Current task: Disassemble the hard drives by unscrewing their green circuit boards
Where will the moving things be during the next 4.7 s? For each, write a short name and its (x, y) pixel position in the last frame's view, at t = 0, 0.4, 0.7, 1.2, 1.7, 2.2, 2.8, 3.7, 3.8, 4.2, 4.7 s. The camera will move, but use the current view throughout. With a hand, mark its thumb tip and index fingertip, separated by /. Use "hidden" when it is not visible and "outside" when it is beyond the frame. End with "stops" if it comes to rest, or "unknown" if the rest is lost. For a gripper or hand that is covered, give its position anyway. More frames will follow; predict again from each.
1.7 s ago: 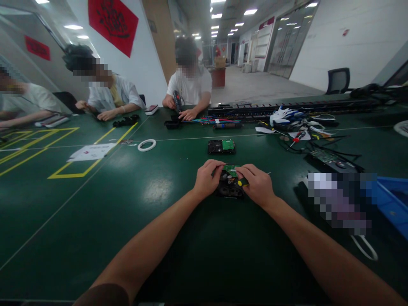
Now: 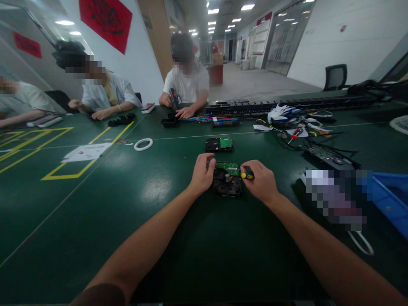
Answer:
black hard drive with green circuit board: (228, 178) (228, 178) (229, 180) (230, 192) stops
yellow and black screwdriver: (249, 175) (252, 171) (252, 172) (247, 177) (239, 185) (239, 182) (238, 184) stops
left hand: (214, 160)/(215, 155) (212, 160)/(214, 155) (211, 160)/(214, 155) (216, 204)/(214, 181) (225, 210)/(229, 183) (222, 206)/(227, 185) stops
right hand: (244, 172)/(242, 170) (247, 171)/(247, 169) (248, 173)/(248, 171) (244, 176)/(242, 174) (237, 184)/(234, 182) (237, 183)/(235, 180) (236, 184)/(234, 181) stops

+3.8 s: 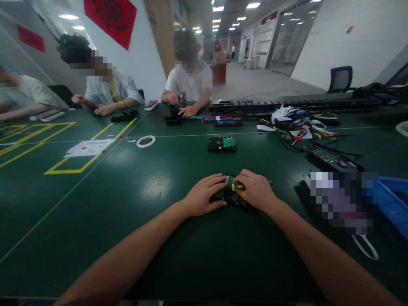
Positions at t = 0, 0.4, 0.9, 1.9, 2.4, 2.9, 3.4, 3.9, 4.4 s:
black hard drive with green circuit board: (230, 192) (231, 192) (231, 192) (231, 191) (232, 180) (228, 176) (228, 175) (229, 174) (230, 171)
yellow and black screwdriver: (239, 185) (239, 184) (239, 185) (240, 185) (251, 172) (235, 166) (231, 164) (238, 162) (251, 138)
left hand: (225, 205)/(230, 184) (225, 205)/(230, 184) (225, 205)/(230, 184) (225, 205)/(230, 184) (224, 194)/(226, 176) (225, 186)/(225, 169) (224, 187)/(224, 169) (224, 186)/(225, 170) (223, 183)/(223, 167)
right hand: (237, 186)/(235, 183) (237, 186)/(236, 181) (237, 185)/(236, 182) (240, 185)/(236, 181) (241, 170)/(243, 170) (228, 167)/(228, 165) (226, 164)/(228, 164) (232, 161)/(231, 160) (244, 141)/(249, 132)

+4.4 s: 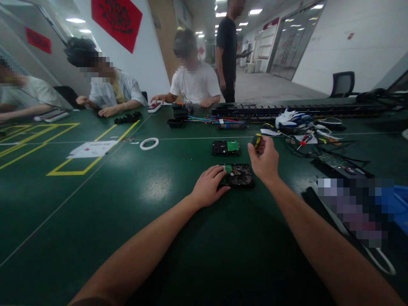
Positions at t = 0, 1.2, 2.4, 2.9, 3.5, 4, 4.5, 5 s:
yellow and black screwdriver: (258, 143) (275, 154) (249, 146) (249, 147) (250, 147) (247, 145) (241, 144) (234, 142)
right hand: (251, 146)/(256, 137) (274, 147)/(281, 147) (243, 147)/(251, 138) unknown

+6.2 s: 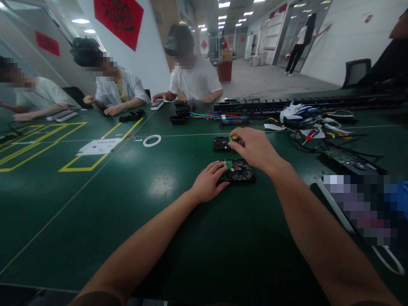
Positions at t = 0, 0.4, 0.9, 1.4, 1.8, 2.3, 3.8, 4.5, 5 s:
right hand: (231, 143)/(229, 137) (232, 142)/(229, 138) (238, 137)/(237, 133) (235, 138)/(234, 133) (234, 139)/(230, 135) (233, 140)/(233, 140) (239, 138)/(233, 135) (236, 140)/(235, 136) (240, 139)/(236, 134)

